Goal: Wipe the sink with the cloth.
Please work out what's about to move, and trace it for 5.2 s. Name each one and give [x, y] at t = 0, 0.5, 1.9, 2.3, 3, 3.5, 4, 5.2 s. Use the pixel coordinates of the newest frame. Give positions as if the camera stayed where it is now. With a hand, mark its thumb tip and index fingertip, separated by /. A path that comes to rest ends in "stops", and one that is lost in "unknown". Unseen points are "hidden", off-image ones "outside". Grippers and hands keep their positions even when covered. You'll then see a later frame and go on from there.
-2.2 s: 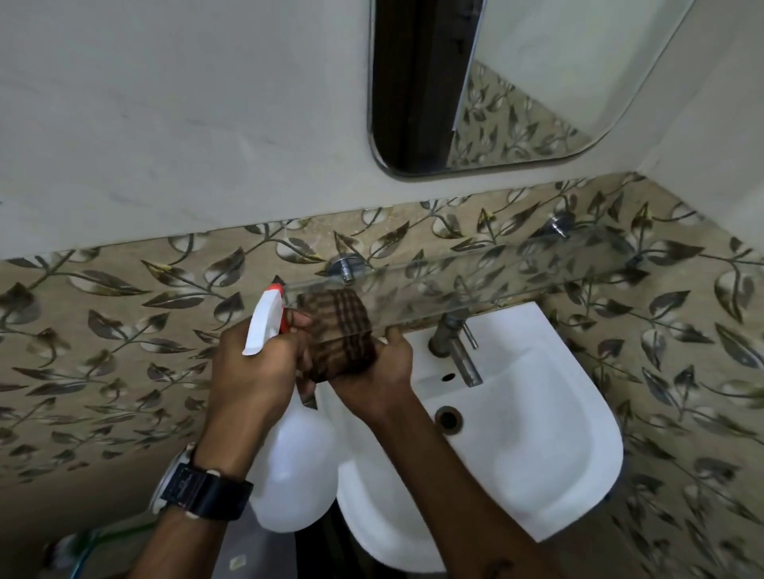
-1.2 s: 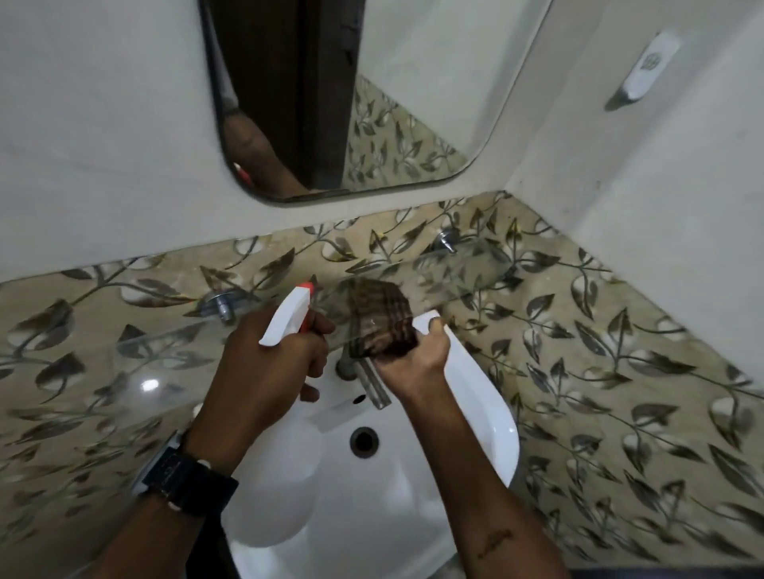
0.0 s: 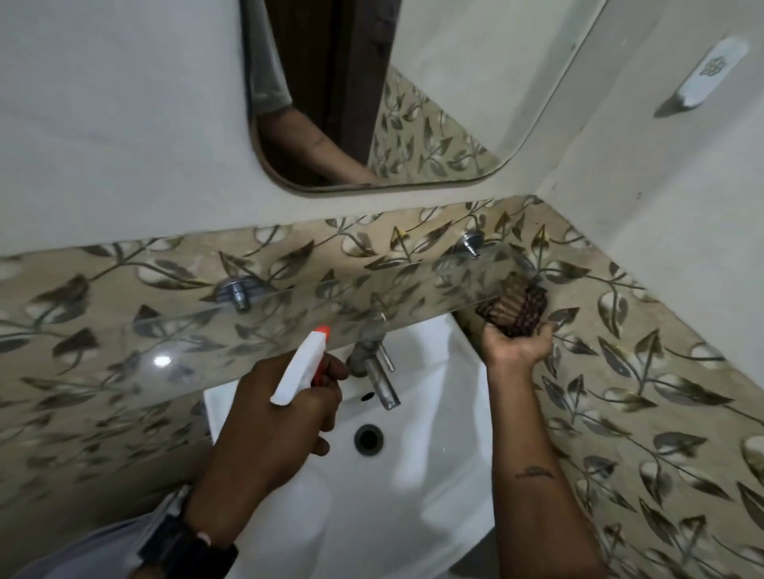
white spray bottle with red nozzle: [286, 472] outside [346, 528] [369, 521] [371, 555] outside outside outside
brown checked cloth: [514, 306] [441, 419] [441, 500] [464, 507] [505, 549] outside outside [306, 391]
left hand: [327, 404]/[352, 386] [270, 487]/[288, 475] [382, 450]/[386, 463] [395, 450]/[395, 470] [443, 490]/[435, 516] outside outside [174, 525]/[201, 505]
right hand: [546, 309]/[525, 290] [454, 405]/[433, 391] [451, 479]/[434, 463] [474, 487]/[456, 473] [514, 530]/[499, 513] [542, 571]/[533, 555] [477, 562]/[464, 541] [301, 411]/[305, 372]

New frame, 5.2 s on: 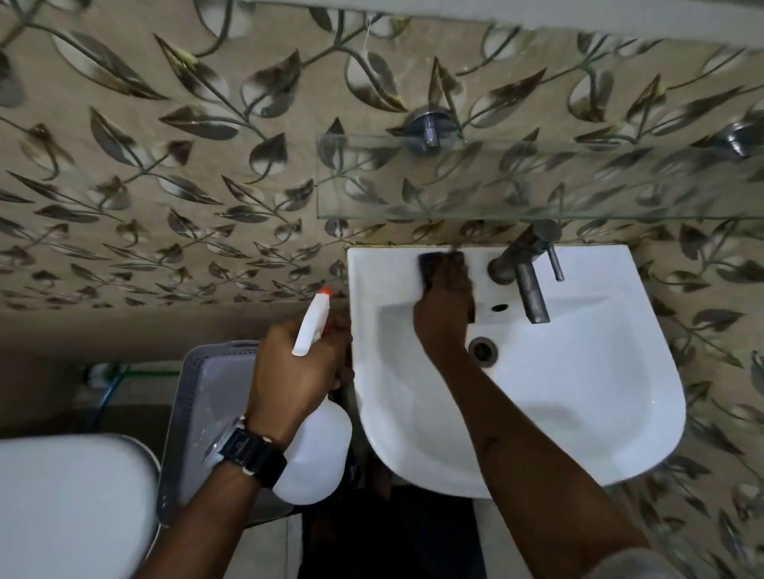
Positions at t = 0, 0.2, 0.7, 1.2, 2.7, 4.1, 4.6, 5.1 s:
white spray bottle with red nozzle: [312, 412] [302, 405] [313, 391] [275, 421] [286, 443] [304, 521] outside outside
brown checked cloth: [443, 279] [425, 274] [426, 274] [387, 285] [415, 265] [386, 429] [449, 498] [450, 495]
left hand: [335, 341]/[357, 335] [329, 336]/[347, 321] [343, 328]/[358, 326] [313, 354]/[330, 346] [315, 385]/[335, 370] [341, 449]/[346, 456] [357, 525]/[365, 526] [395, 523]/[408, 533]
right hand: [434, 297]/[446, 260] [436, 303]/[420, 264] [416, 290]/[430, 253] [394, 305]/[394, 261] [406, 289]/[428, 250] [363, 451]/[371, 400] [471, 548]/[450, 481] [457, 534]/[445, 479]

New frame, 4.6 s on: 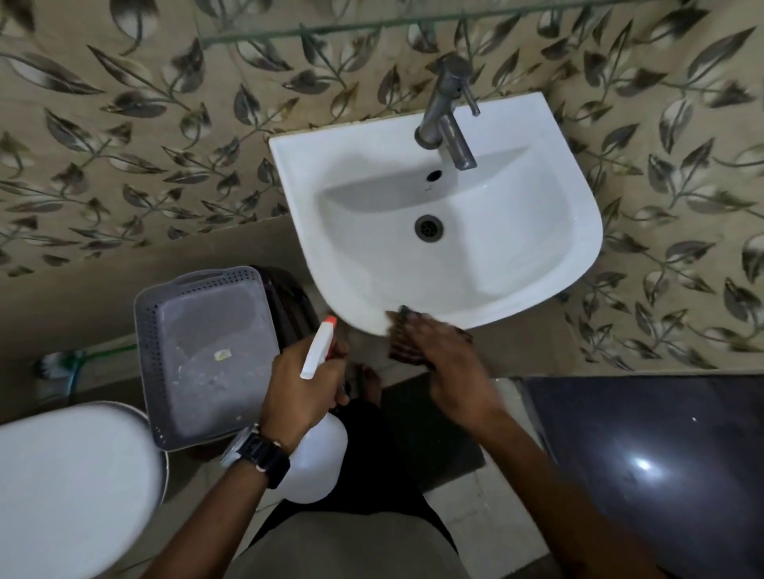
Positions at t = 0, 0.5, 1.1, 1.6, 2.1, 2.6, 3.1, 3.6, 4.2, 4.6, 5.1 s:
white spray bottle with red nozzle: [313, 424] [347, 414] [373, 405] [430, 383] [466, 346] [467, 322] [467, 272] [444, 263] [441, 251] [413, 278] [382, 303]
brown checked cloth: [415, 338] [416, 336] [432, 331] [560, 271] [569, 249] [579, 247] [538, 134] [536, 128] [467, 123] [494, 124] [464, 147]
left hand: [335, 366]/[343, 368] [369, 359]/[381, 361] [400, 360]/[412, 362] [465, 338]/[476, 337] [495, 306]/[510, 300] [494, 289]/[510, 280] [487, 241]/[505, 225] [459, 233]/[475, 213] [455, 226]/[473, 194] [426, 240]/[439, 230] [401, 259]/[410, 253]
right hand: [441, 370]/[414, 324] [427, 363]/[409, 324] [447, 364]/[429, 320] [570, 305]/[562, 260] [572, 277]/[585, 237] [582, 275]/[593, 232] [545, 151]/[546, 121] [541, 142]/[544, 115] [475, 145]/[472, 113] [502, 147]/[500, 114] [476, 165]/[460, 128]

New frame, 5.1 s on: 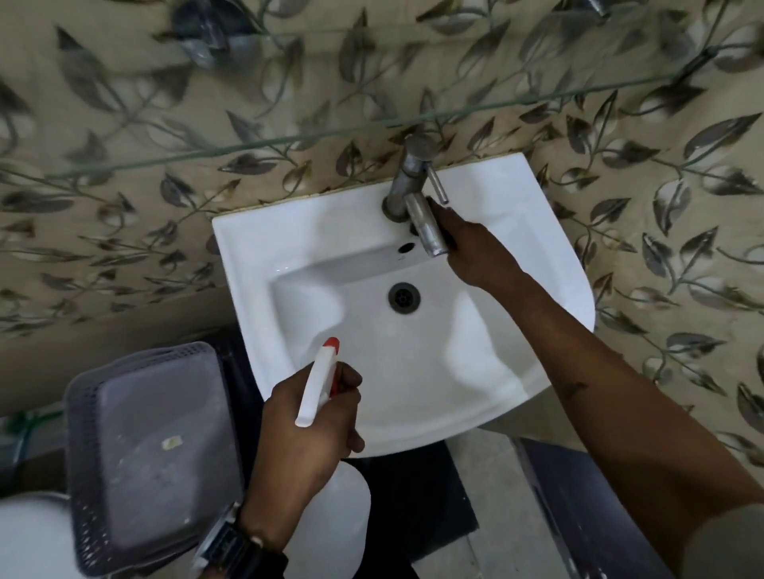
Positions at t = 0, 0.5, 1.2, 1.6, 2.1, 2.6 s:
white spray bottle with red nozzle: [322, 468] [208, 525] [39, 561] [82, 540] [108, 520] [135, 517]
brown checked cloth: [437, 222] [452, 330] [121, 386] [136, 397] stops
left hand: [349, 401]/[362, 389] [228, 423]/[236, 425] [28, 521]/[3, 518] [58, 501]/[39, 520] [109, 476]/[75, 503] [155, 477]/[90, 508]
right hand: [451, 243]/[432, 201] [461, 317]/[446, 319] [122, 389]/[109, 387] [136, 398]/[136, 393] [176, 419]/[160, 407] [189, 430]/[161, 405]

